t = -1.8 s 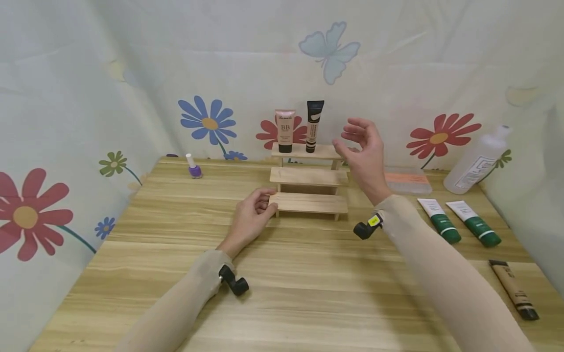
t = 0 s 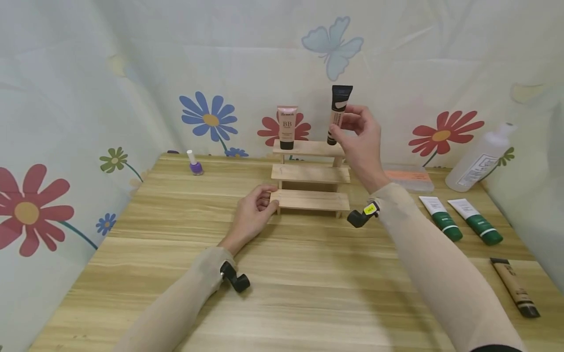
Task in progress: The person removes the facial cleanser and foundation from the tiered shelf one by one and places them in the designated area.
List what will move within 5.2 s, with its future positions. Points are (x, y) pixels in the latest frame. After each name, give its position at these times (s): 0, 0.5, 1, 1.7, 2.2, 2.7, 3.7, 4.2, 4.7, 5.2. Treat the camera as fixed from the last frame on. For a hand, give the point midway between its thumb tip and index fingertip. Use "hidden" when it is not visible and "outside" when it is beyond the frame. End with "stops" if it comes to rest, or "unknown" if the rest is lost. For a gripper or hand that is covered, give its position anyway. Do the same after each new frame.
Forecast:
slim black and beige foundation tube: (337, 114) (393, 117) (465, 146) (491, 226) (485, 264) (476, 271) (473, 273) (467, 272) stops
right hand: (329, 119) (380, 123) (448, 151) (472, 226) (465, 259) (459, 266) (459, 266) (471, 255) (441, 196) (380, 150)

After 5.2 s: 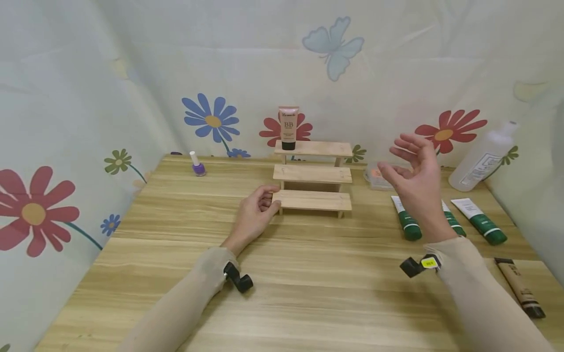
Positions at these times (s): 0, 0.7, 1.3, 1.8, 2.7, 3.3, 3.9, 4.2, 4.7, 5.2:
pink BB cream tube: (288, 128) (288, 128) (289, 128) (288, 128) (311, 120) (363, 120) (418, 144) (434, 169) (438, 226) (434, 257)
right hand: (381, 150) (312, 131) (285, 129) (285, 129) (308, 123) (355, 122) (408, 144) (424, 169) (430, 225) (426, 253)

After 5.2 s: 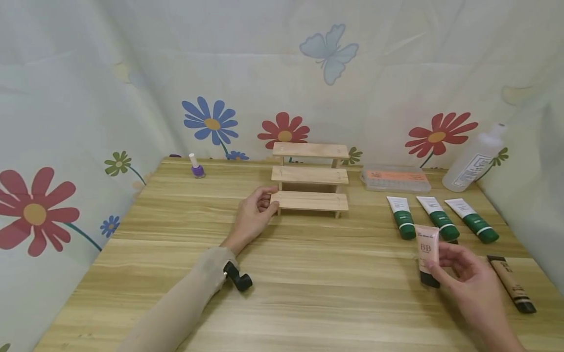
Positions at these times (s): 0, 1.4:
pink BB cream tube: (428, 255) (425, 271)

